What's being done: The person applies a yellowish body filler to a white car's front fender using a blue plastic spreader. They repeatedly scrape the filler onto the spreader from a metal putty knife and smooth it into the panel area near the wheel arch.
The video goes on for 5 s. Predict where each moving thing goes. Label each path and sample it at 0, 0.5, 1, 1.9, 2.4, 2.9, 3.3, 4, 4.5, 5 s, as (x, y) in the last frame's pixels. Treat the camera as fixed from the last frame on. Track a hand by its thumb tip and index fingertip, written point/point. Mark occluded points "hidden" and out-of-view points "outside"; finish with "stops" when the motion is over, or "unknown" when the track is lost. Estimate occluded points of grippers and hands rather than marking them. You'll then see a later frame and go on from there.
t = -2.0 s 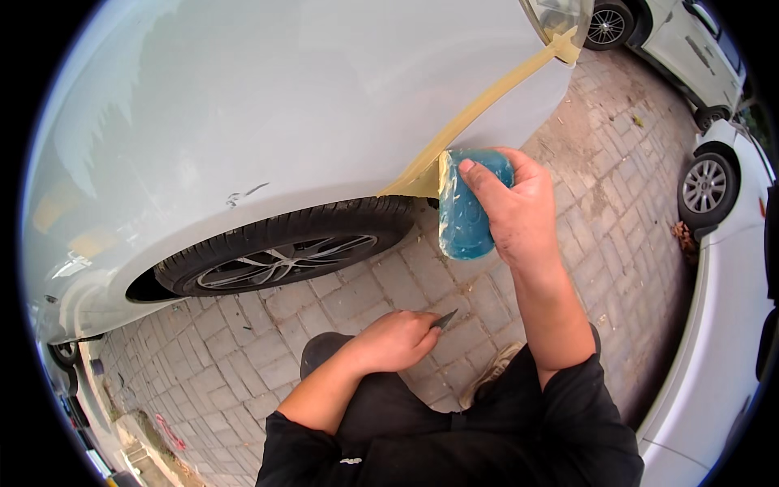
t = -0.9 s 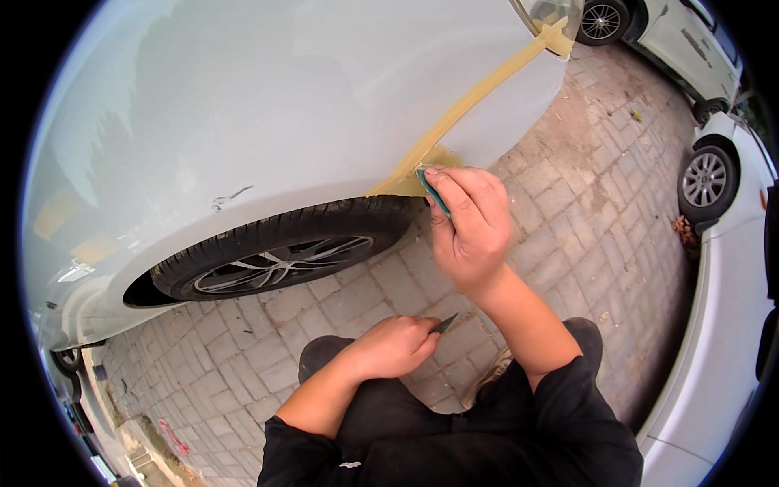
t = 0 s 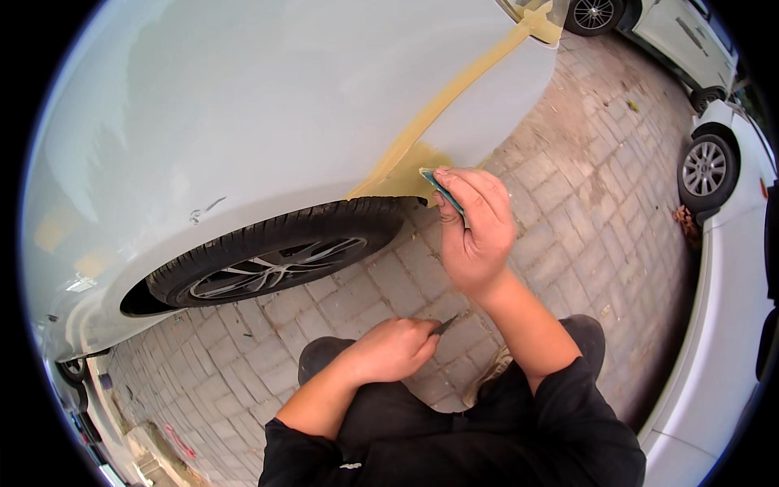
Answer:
blue plastic spreader: (443, 191) (461, 181) (451, 167) (450, 167) (452, 208) (457, 217) (416, 237) (427, 218) (431, 215) (433, 229)
filler-smeared metal putty knife: (446, 325) (446, 326) (446, 324) (445, 323) (443, 324) (431, 334) (438, 334) (433, 355) (442, 352) (444, 353)
left hand: (435, 339)/(436, 329) (436, 340)/(437, 331) (436, 337)/(437, 329) (437, 337)/(436, 329) (435, 337)/(436, 327) (427, 339)/(428, 332) (430, 345)/(434, 333) (424, 366)/(421, 363) (425, 372)/(419, 368) (428, 372)/(420, 369)
right hand: (444, 196)/(442, 177) (452, 187)/(454, 166) (452, 185)/(449, 152) (444, 171)/(449, 149) (441, 207)/(449, 191) (467, 204)/(465, 197) (429, 223)/(425, 223) (424, 218)/(429, 206) (426, 212)/(430, 198) (428, 222)/(437, 210)

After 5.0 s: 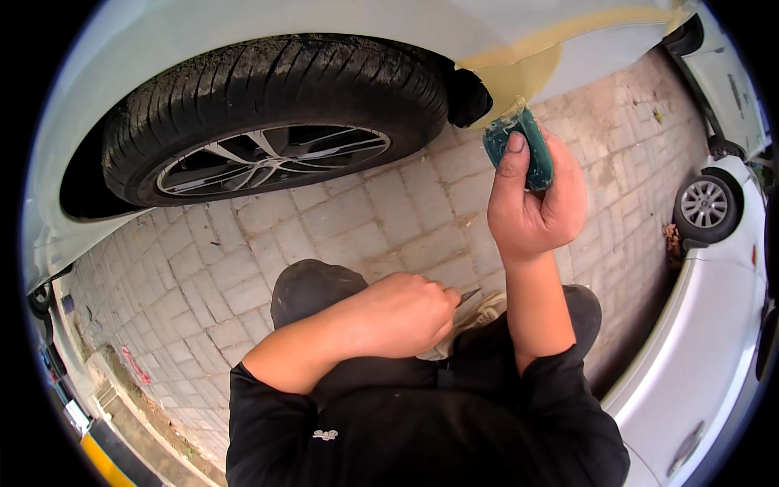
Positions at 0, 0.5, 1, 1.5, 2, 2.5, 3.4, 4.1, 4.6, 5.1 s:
blue plastic spreader: (519, 147) (571, 105) (576, 104) (577, 87) (577, 89) (574, 93) (469, 168) (528, 219) (530, 214) (540, 218)
filler-smeared metal putty knife: (469, 296) (467, 296) (464, 293) hidden hidden hidden hidden (489, 241) (489, 248) (504, 277)
left hand: (448, 316)/(436, 311) (445, 319)/(436, 311) (446, 311)/(439, 302) (449, 301)/(444, 291) (452, 296)/(448, 288) (448, 299)/(447, 287) (451, 295)/(449, 285) (441, 219)/(471, 214) (445, 235)/(476, 217) (459, 250)/(492, 238)
right hand: (513, 137)/(533, 127) (562, 96)/(580, 82) (561, 96)/(582, 83) (565, 90)/(583, 72) (562, 87)/(579, 72) (561, 92)/(579, 78) (470, 173)/(470, 152) (509, 236)/(516, 199) (512, 233)/(511, 193) (475, 273)/(465, 233)

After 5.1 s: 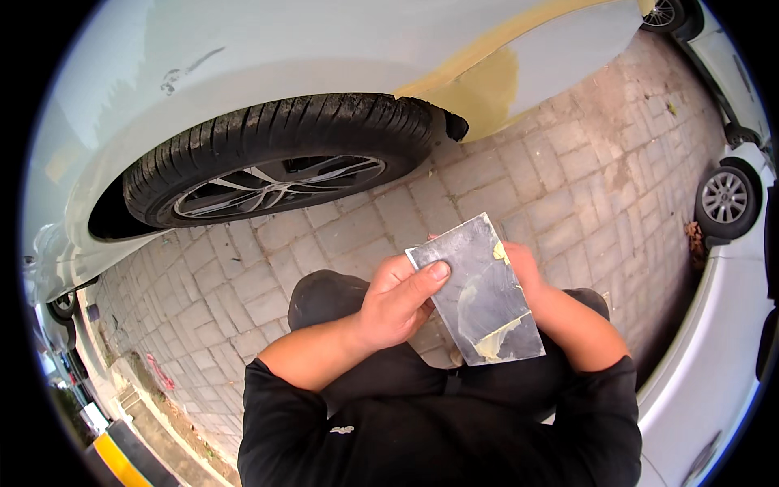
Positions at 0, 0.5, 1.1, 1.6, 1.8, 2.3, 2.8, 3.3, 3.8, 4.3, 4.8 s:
blue plastic spreader: (520, 230) (530, 233) (497, 232) (553, 188) (518, 247) (500, 253) (539, 193) (544, 137) (540, 121) (534, 115) (521, 115)
filler-smeared metal putty knife: (480, 292) (498, 322) (485, 307) (424, 230) (435, 228) (447, 244) (457, 242) (452, 230) (446, 242) (451, 247) (453, 246)
left hand: (432, 266)/(468, 254) (474, 283)/(504, 284) (449, 268)/(484, 266) (381, 254)/(397, 214) (411, 267)/(421, 229) (452, 266)/(454, 233) (447, 237)/(442, 245) (442, 219)/(435, 229) (436, 230)/(438, 229) (440, 232)/(430, 244) (442, 234)/(436, 244)
right hand: (461, 287)/(450, 248) (531, 226)/(529, 218) (471, 249)/(476, 235) (553, 185)/(552, 165) (526, 241)/(512, 220) (513, 232)/(492, 224) (552, 176)/(534, 166) (549, 130)/(543, 122) (537, 117)/(546, 108) (534, 117)/(541, 106) (523, 127)/(528, 111)

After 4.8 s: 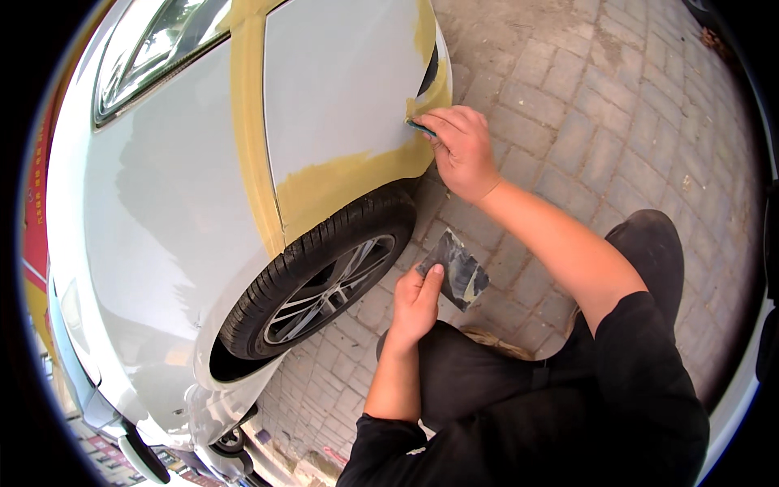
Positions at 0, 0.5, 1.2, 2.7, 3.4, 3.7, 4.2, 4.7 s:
blue plastic spreader: (422, 128) (428, 124) (423, 131) (421, 109) (431, 114) (417, 111) (443, 98) (485, 152)
left hand: (439, 268)/(444, 276) (440, 270)/(443, 280) (445, 269)/(445, 282) (451, 271)/(453, 282) (457, 267)/(457, 279) (455, 270)/(456, 282) (461, 268)/(461, 276) (448, 262)/(453, 272)
right hand: (436, 133)/(423, 120) (447, 127)/(427, 117) (443, 135)/(422, 121) (446, 119)/(421, 110) (447, 129)/(423, 124) (441, 112)/(416, 104) (448, 133)/(427, 127) (475, 141)/(468, 132)

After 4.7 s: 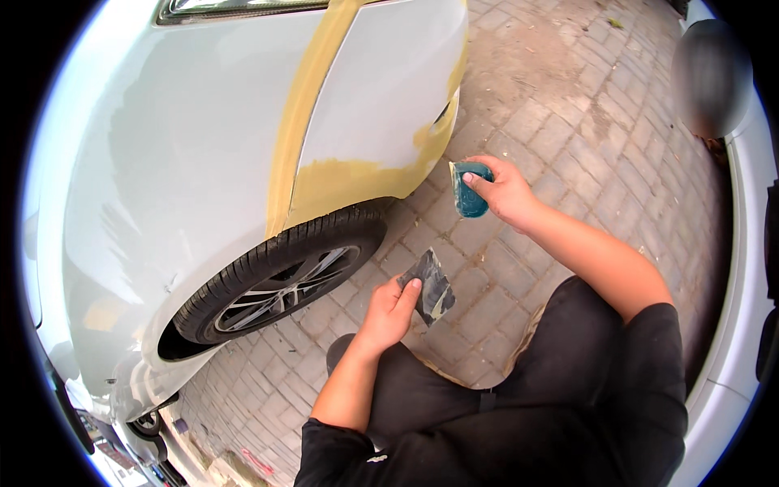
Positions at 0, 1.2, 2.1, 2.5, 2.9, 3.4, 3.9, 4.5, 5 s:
blue plastic spreader: (471, 190) hidden (451, 289) (492, 295) (447, 272) (365, 303) (414, 288) (452, 293) (435, 281)
filler-smeared metal putty knife: (428, 287) (438, 321) (483, 345) (486, 342) (494, 348) (458, 416) (424, 351) (479, 348) (470, 342)
left hand: (417, 282)/(418, 292) (388, 314)/(414, 294) (446, 321)/(480, 306) (449, 316)/(482, 301) (461, 320)/(494, 311) (436, 397)/(474, 394) (394, 343)/(429, 332) (464, 336)/(484, 341) (454, 331)/(476, 333)
right hand: (466, 179)/(460, 169) (439, 319)/(425, 287) (472, 300)/(455, 279) (491, 287)/(464, 272) (474, 263)/(452, 250) (369, 284)/(371, 271) (417, 284)/(417, 264) (453, 292)/(454, 285) (445, 279)/(444, 271)

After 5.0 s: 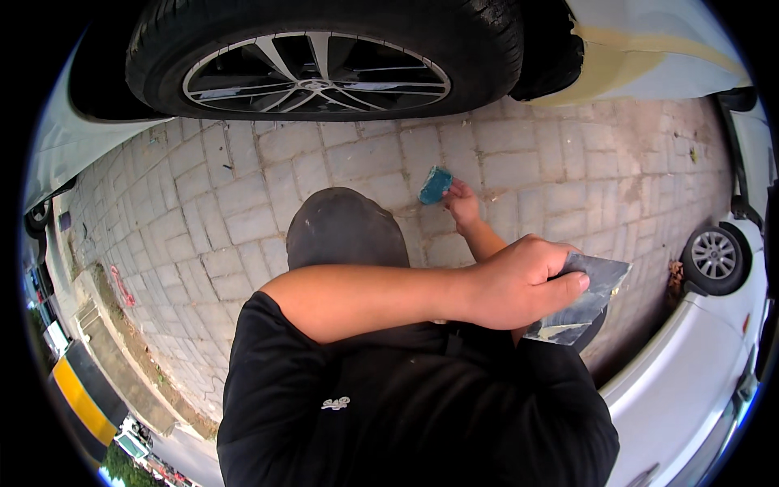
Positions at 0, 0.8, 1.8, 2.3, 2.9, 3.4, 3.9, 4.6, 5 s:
blue plastic spreader: (435, 185) hidden (481, 191) stops
filler-smeared metal putty knife: (579, 300) (559, 164) (567, 151) (598, 164) (552, 201) (570, 183) (586, 170) (591, 183) (586, 191)
plain metal scraper blade: hidden hidden (528, 142) (496, 158) (535, 144) (518, 142) (485, 167) (525, 148) (524, 149)
left hand: (583, 282)/(577, 292) (525, 146)/(545, 139) (469, 139)/(517, 125) (492, 97)/(511, 104) (521, 145)/(504, 107) (511, 116)/(506, 94) (450, 81)/(526, 123) (516, 128)/(527, 122) (523, 138)/(526, 122)
right hand: (443, 190)/(446, 181) (633, 209)/(591, 186) (619, 182)/(605, 181) (654, 190)/(638, 186) (611, 182)/(592, 193) (635, 177)/(615, 170) (646, 180)/(631, 168) (650, 203)/(637, 188) (618, 198)/(598, 179)

